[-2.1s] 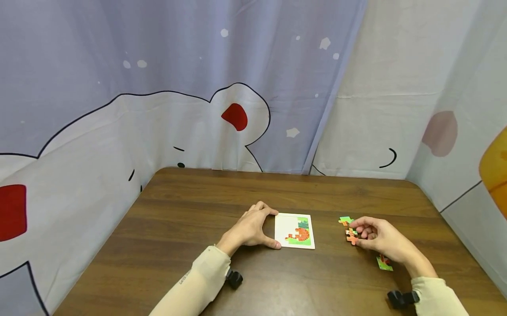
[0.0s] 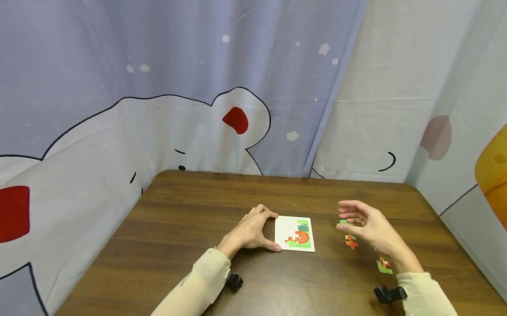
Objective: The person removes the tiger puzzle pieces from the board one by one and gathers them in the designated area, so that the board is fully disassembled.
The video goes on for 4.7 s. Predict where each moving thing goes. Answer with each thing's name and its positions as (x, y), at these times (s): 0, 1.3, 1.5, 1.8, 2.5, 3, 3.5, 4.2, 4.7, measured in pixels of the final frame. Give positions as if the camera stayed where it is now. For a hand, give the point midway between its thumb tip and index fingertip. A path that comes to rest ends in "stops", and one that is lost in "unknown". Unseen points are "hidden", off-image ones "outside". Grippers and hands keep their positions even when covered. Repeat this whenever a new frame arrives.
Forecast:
green and orange edge puzzle piece: (292, 242) (292, 242) (292, 242) (292, 242) (292, 242) (293, 241) (293, 241) (295, 240) (300, 231)
right hand: (333, 214) (294, 228) (292, 230) (291, 235) (288, 241) (287, 241) (288, 242) (290, 238) (297, 229)

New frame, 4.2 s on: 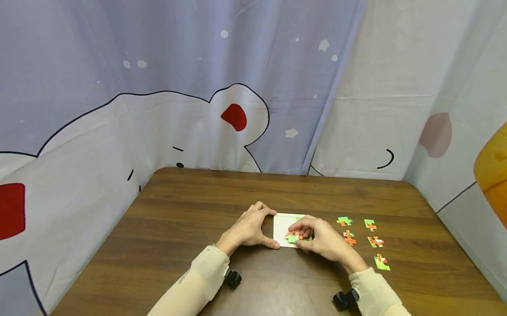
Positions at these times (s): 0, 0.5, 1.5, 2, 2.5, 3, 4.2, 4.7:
green and orange edge puzzle piece: (293, 237) (299, 229) (344, 217) (356, 217) (358, 237) (356, 253) (356, 260) (355, 261)
right hand: (289, 236) (295, 227) (338, 215) (352, 216) (352, 234) (350, 250) (349, 256) (350, 250)

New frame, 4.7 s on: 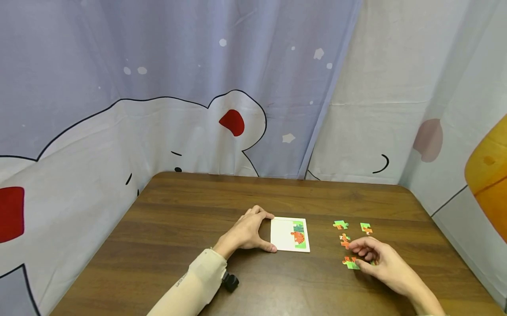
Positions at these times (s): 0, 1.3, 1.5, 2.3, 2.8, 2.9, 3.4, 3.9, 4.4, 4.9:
right hand: (346, 253) (321, 207) (315, 203) (297, 204) (295, 214) (294, 214) (292, 220) (291, 226) stops

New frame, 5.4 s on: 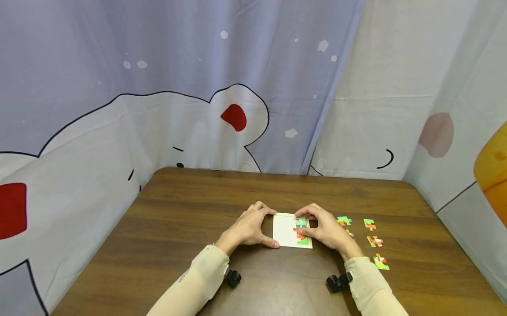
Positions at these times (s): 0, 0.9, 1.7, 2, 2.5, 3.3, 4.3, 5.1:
green and teal corner puzzle piece: (301, 222) (301, 221) (303, 220) (303, 220) (306, 216) (326, 207) (325, 216) (325, 220)
right hand: (293, 223) (294, 220) (298, 219) (299, 218) (302, 214) (321, 205) (321, 214) (321, 218)

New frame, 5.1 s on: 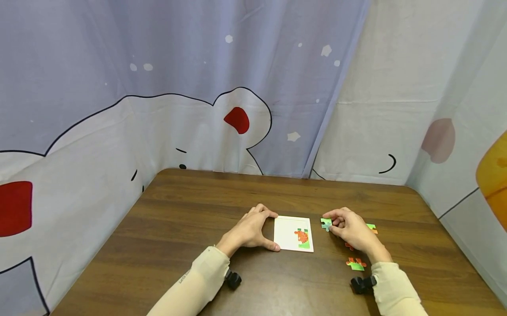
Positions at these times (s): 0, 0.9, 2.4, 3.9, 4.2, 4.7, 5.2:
right hand: (322, 222) (322, 217) (320, 204) (298, 230) (297, 231) stops

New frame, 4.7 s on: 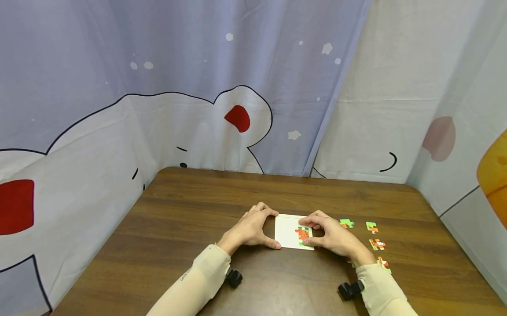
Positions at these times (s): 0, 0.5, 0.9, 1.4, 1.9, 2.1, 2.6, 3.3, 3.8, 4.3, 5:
orange puzzle piece with teal-green edge: (303, 232) (303, 232) (302, 232) (303, 232) (304, 231) (304, 230) (317, 216) (332, 213) (333, 226) (328, 232) (328, 237)
right hand: (297, 231) (297, 233) (298, 232) (298, 231) (299, 229) (300, 226) (314, 215) (328, 213) (329, 226) (325, 231) (326, 235)

